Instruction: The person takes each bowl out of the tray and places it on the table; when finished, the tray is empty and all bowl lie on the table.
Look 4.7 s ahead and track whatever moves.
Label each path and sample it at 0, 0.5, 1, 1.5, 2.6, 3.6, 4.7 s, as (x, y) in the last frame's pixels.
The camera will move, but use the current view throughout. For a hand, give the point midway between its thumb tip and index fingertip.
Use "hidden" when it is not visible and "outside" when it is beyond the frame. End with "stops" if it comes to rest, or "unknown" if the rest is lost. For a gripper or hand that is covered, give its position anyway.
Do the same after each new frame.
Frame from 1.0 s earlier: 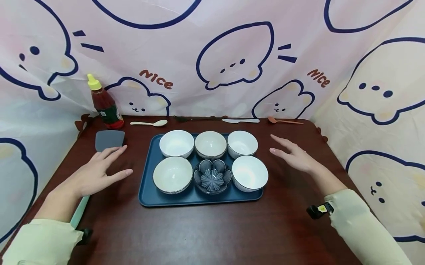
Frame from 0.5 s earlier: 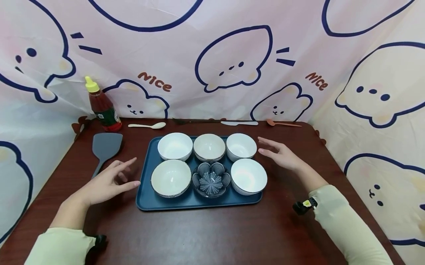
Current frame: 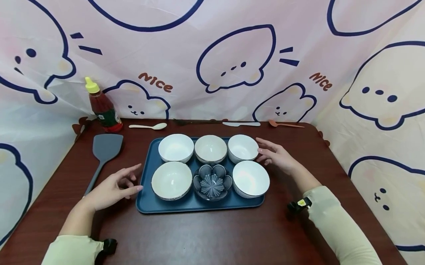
small white ribbed bowl: (243, 148) (243, 148) (243, 149) (243, 149) (264, 136) stops
right hand: (253, 143) (250, 145) (250, 146) (249, 145) (272, 134) (270, 137) (270, 150)

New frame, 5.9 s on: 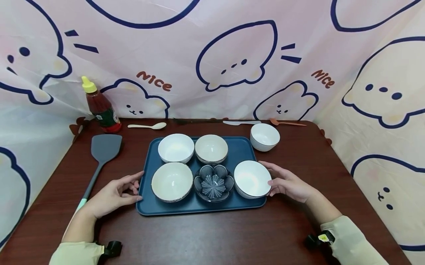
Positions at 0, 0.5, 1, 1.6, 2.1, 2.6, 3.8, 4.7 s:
white bowl with dark rim: (252, 180) (253, 178) (261, 171) (282, 159) (295, 150) (298, 142) (293, 137) (293, 137)
right hand: (260, 172) (259, 171) (269, 164) (291, 155) (304, 146) (307, 140) (305, 136) (296, 137)

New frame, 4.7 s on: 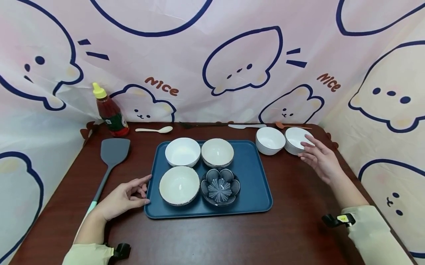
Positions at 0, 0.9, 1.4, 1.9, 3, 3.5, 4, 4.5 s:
cream bowl with brown rim: (217, 153) (217, 153) (217, 153) (217, 153) (225, 150) (241, 150) (260, 158) (275, 161)
right hand: (302, 140) (261, 151) (239, 149) (227, 149) (233, 146) (250, 147) (269, 153) (283, 156)

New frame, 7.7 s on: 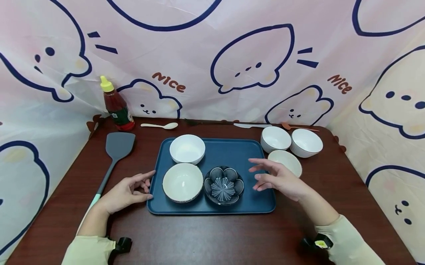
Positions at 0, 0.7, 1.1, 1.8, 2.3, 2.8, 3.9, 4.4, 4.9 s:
blue flower-shaped bowl: (224, 186) (224, 186) (224, 186) (227, 187) (254, 167) (290, 155) (322, 163) (322, 168) (319, 168)
right hand: (249, 167) (233, 174) (231, 176) (236, 175) (261, 158) (300, 148) (329, 157) (329, 162) (327, 162)

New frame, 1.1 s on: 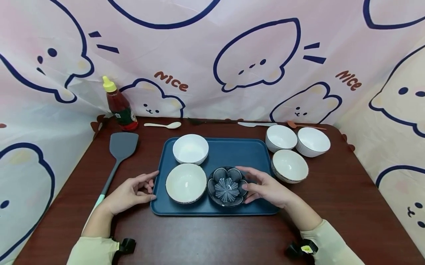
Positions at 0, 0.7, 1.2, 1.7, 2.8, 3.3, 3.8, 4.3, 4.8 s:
blue flower-shaped bowl: (228, 187) (231, 187) (259, 168) (297, 155) (330, 163) (329, 168) (327, 168) stops
right hand: (235, 176) (240, 176) (266, 158) (306, 148) (337, 157) (337, 162) (334, 162) (334, 164) (340, 163)

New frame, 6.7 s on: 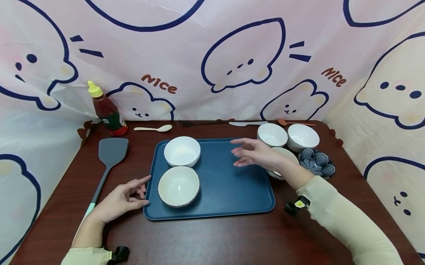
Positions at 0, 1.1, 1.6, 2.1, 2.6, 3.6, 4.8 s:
plain white bowl: (182, 152) (182, 152) (182, 151) (193, 144) (207, 150) (245, 182) (294, 202)
right hand: (229, 147) (190, 146) (190, 146) (202, 139) (217, 144) (253, 172) (298, 190)

